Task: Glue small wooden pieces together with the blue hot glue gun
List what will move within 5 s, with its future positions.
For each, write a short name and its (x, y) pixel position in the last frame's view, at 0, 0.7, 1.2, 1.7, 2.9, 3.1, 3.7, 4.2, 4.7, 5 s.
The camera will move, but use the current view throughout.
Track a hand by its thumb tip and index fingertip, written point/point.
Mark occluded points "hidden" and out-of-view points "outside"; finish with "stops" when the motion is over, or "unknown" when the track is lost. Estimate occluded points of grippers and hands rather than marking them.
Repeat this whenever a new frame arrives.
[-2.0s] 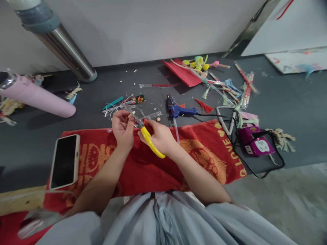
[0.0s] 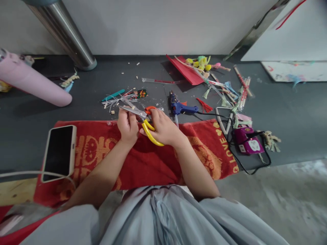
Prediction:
scissors with yellow and orange handles: (144, 118) (144, 117) (144, 112) (154, 104) (145, 115) (145, 115) (146, 117) stops
right hand: (136, 130)/(145, 114) (135, 133)/(144, 113) (140, 124)/(149, 107) (145, 115)/(161, 101) (136, 130)/(148, 112) (136, 130)/(147, 112) (142, 124)/(149, 117) (140, 124)/(150, 115) (140, 125)/(150, 115) (144, 125)/(150, 119)

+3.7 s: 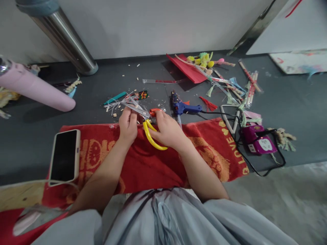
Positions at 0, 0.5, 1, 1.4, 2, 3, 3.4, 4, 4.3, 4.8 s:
left hand: (134, 110)/(138, 113) (136, 110)/(138, 115) (138, 112)/(139, 119) (138, 111)/(140, 118) (142, 114)/(136, 119) (140, 109)/(140, 116) (142, 112)/(135, 119) (141, 111)/(135, 119) (140, 108)/(138, 118) (138, 107)/(136, 115)
right hand: (144, 127)/(151, 118) (142, 126)/(152, 116) (141, 127)/(151, 117) (145, 127)/(152, 120) (141, 125)/(152, 116) (143, 124)/(154, 119) (140, 127)/(152, 116) (144, 124)/(154, 119) (146, 120)/(157, 122) (147, 119)/(159, 121)

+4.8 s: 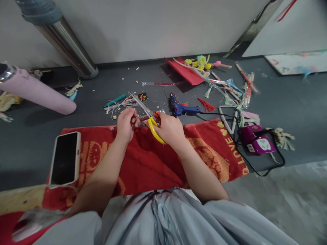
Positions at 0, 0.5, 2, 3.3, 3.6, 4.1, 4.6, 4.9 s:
scissors with yellow and orange handles: (151, 118) (152, 116) (153, 101) (146, 97) stops
left hand: (137, 108)/(136, 116) (117, 108)/(119, 111) (122, 105)/(126, 114) (122, 105)/(126, 114) (124, 105)/(128, 115) (138, 114)/(138, 118) (139, 122)/(140, 120) (137, 122)/(138, 120)
right hand: (146, 120)/(158, 122) (149, 121)/(159, 119) (154, 106)/(158, 103) (150, 99)/(151, 95) (149, 111)/(147, 109) (145, 116)/(141, 114) (143, 121)/(139, 121) (143, 120)/(141, 120)

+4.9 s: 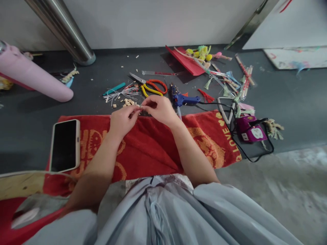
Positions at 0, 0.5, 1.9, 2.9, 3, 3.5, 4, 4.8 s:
small pale wooden piece: (140, 107) hidden hidden (144, 108) (143, 109) (140, 106) (138, 85) (137, 83)
left hand: (137, 111)/(139, 108) (126, 104)/(127, 101) (134, 109)/(137, 107) (142, 111)/(144, 106) (141, 110)/(143, 107) (140, 107)/(139, 105) (140, 88)/(137, 85) (140, 82)/(137, 83)
right hand: (144, 107)/(142, 107) (155, 101)/(152, 101) (152, 111)/(150, 115) (144, 109)/(143, 110) (143, 109)/(143, 109) (143, 106)/(144, 107) (151, 94)/(151, 95) (155, 111)/(154, 113)

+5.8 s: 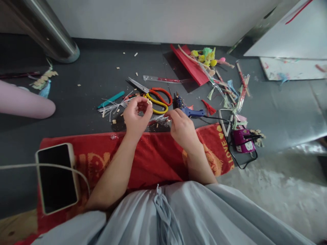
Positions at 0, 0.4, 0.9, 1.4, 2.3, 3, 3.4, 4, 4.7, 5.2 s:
blue hot glue gun: (185, 110) (185, 111) (189, 104) (189, 100) (187, 85) (163, 87) (161, 87) (159, 89) (166, 83) (159, 88)
small pale wooden piece: (149, 102) (151, 103) (150, 102) (148, 99) (148, 102) (157, 105) (157, 105) (158, 104) (154, 101) (157, 103)
left hand: (152, 103)/(148, 102) (153, 105)/(150, 103) (152, 103)/(149, 102) (151, 100)/(146, 100) (153, 105)/(145, 102) (161, 110)/(155, 104) (160, 110)/(156, 104) (163, 110)/(157, 103) (157, 104)/(155, 100) (159, 105)/(156, 102)
right hand: (175, 121)/(164, 117) (198, 118)/(194, 106) (196, 112)/(191, 103) unknown

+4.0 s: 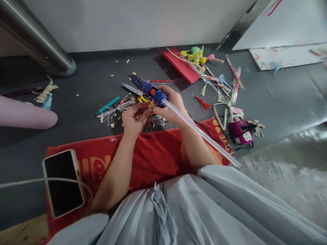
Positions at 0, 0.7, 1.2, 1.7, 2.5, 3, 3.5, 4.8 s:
blue hot glue gun: (151, 91) (157, 85) (151, 91) (151, 91) (160, 84) (170, 87) (161, 93) (163, 93)
small pale wooden piece: (151, 105) (146, 103) (149, 104) (150, 105) (145, 101) (125, 99) (125, 100) (128, 99)
left hand: (155, 111)/(150, 105) (149, 105)/(147, 102) (151, 106)/(148, 103) (152, 108)/(151, 106) (146, 104)/(144, 101) (122, 97)/(124, 97) (122, 96)/(125, 98) (126, 98)/(126, 98)
right hand: (152, 106)/(151, 94) (156, 102)/(155, 90) (151, 106)/(152, 95) (151, 107)/(151, 95) (158, 99)/(160, 89) (166, 99)/(164, 105) (158, 105)/(163, 116) (160, 104)/(166, 116)

